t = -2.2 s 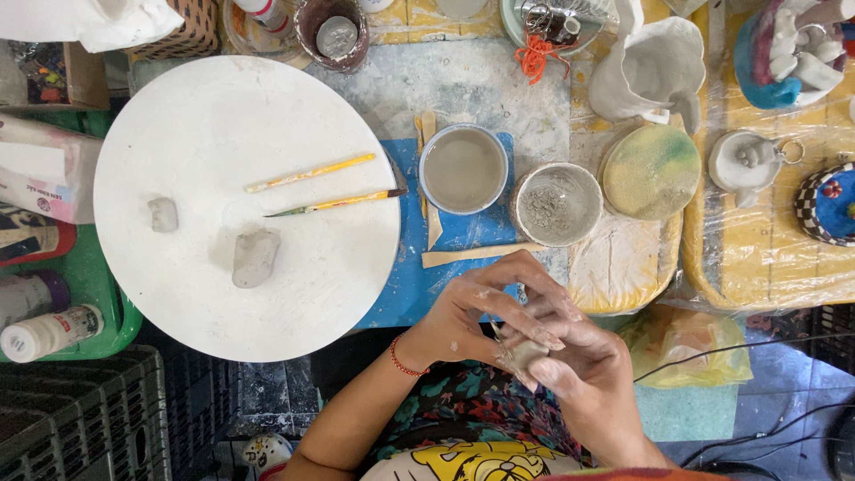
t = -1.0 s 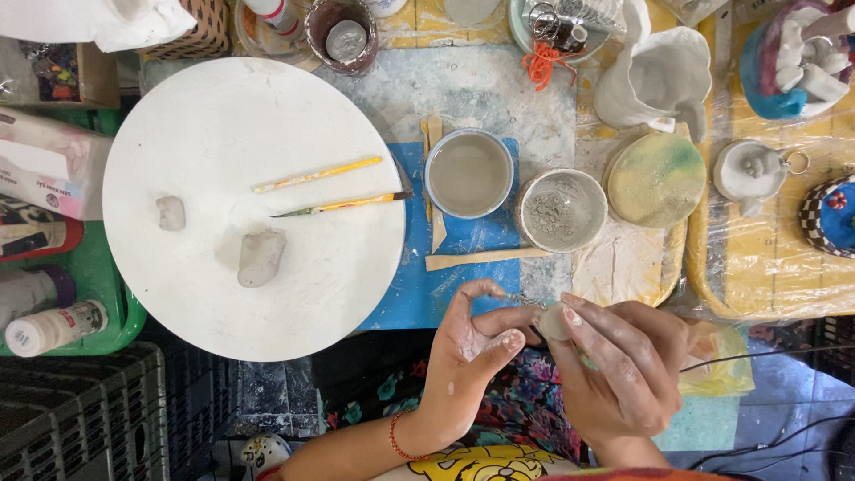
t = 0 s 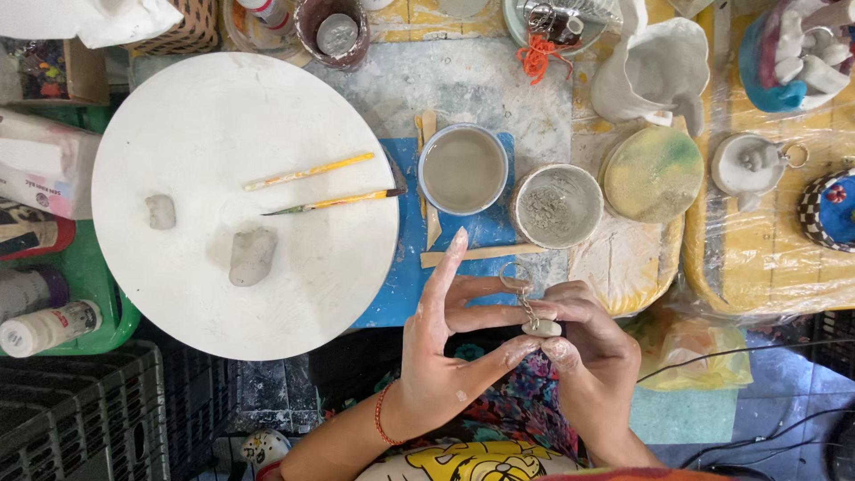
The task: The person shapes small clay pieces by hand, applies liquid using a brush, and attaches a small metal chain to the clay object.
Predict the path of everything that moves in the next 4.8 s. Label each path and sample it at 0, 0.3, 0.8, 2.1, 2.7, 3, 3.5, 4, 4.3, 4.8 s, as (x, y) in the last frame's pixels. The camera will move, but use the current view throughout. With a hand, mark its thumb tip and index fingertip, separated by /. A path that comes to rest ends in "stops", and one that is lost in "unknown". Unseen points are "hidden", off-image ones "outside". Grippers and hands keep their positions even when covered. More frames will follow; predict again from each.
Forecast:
small grey clay piece with metal keychain: (541, 327) (542, 325) (539, 340) (531, 349) stops
left hand: (530, 347)/(459, 234) (540, 362)/(466, 234) (529, 366)/(498, 241) (507, 368)/(520, 267) (514, 358)/(523, 267) (515, 359)/(519, 273) (515, 364)/(520, 263) (509, 367)/(528, 282) (503, 365)/(525, 287) (511, 365)/(527, 281)
right hand: (538, 338)/(536, 311) (547, 329)/(539, 313) (556, 346)/(535, 342) (536, 364)/(516, 350) (539, 350)/(525, 333) (540, 347)/(519, 336) (547, 349)/(527, 336) (529, 357)/(519, 346) (524, 360)/(516, 355) (533, 357)/(520, 337)

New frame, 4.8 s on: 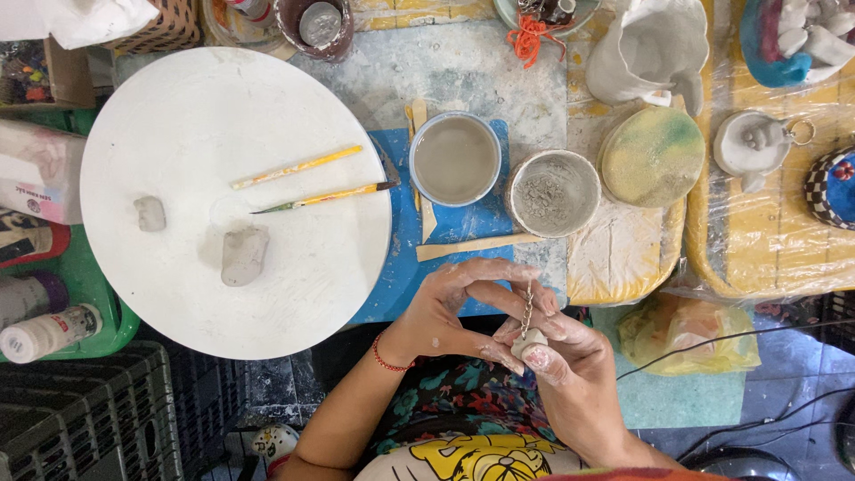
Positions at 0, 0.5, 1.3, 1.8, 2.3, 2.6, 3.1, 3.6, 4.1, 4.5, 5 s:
small grey clay piece with metal keychain: (529, 343) (543, 347) (565, 348) (570, 358) (565, 360) (561, 362) (558, 369) (555, 373) (555, 368) (553, 365) (547, 369)
left hand: (509, 362)/(523, 277) (522, 370)/(532, 324) (533, 375)/(527, 330) (535, 382)/(543, 354) (541, 394)/(538, 354) (536, 383)/(541, 343) (531, 394)/(541, 346) (533, 398)/(540, 351) (526, 396)/(526, 368) (530, 392)/(529, 368) (534, 389)/(538, 347)
right hand: (533, 354)/(520, 334) (553, 355)/(542, 331) (578, 349)/(559, 337) (587, 363)/(560, 350) (583, 365)/(554, 353) (577, 369)/(554, 353) (583, 373)/(553, 361) (581, 386)/(545, 357) (578, 378)/(550, 368) (571, 376)/(549, 368) (567, 383)/(542, 347)

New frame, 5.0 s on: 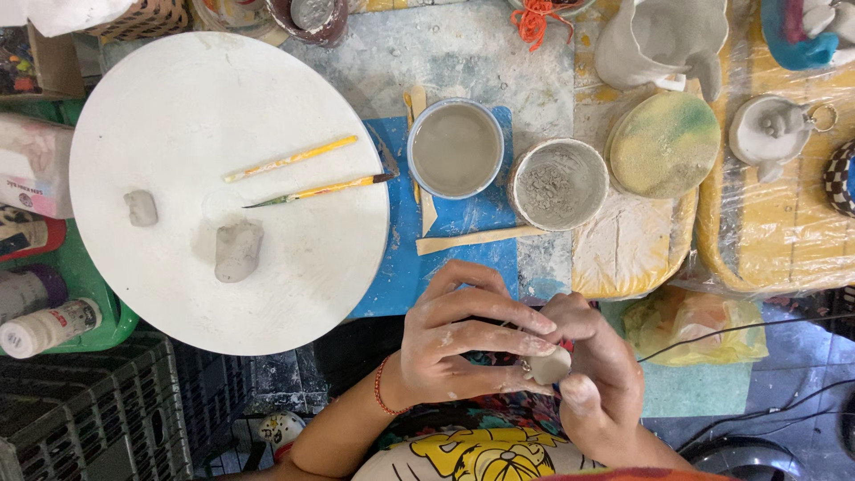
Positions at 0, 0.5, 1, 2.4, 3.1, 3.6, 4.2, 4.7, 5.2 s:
small grey clay piece with metal keychain: (549, 365) (543, 351) (537, 336) (466, 349) (334, 309) (332, 296) (390, 284) (396, 293) (321, 281)
yellow paintbrush with pale clay-covered tip: (291, 158) (291, 158) (291, 158) (291, 158) (244, 148) (252, 164) stops
left hand: (536, 385)/(540, 343) (533, 368)/(539, 327) (542, 366)/(538, 308) (458, 367)/(467, 316) (348, 330)/(330, 295) (354, 314)/(326, 275) (386, 313)/(334, 228) (386, 315)/(315, 260) (341, 295)/(281, 258)
right hand: (570, 379)/(544, 341) (546, 359)/(543, 336) (542, 339)/(542, 323) (481, 356)/(478, 322) (280, 155)/(263, 131) (345, 193)/(323, 159) (421, 294)/(419, 274) (428, 295)/(433, 278) (375, 222)/(358, 197)

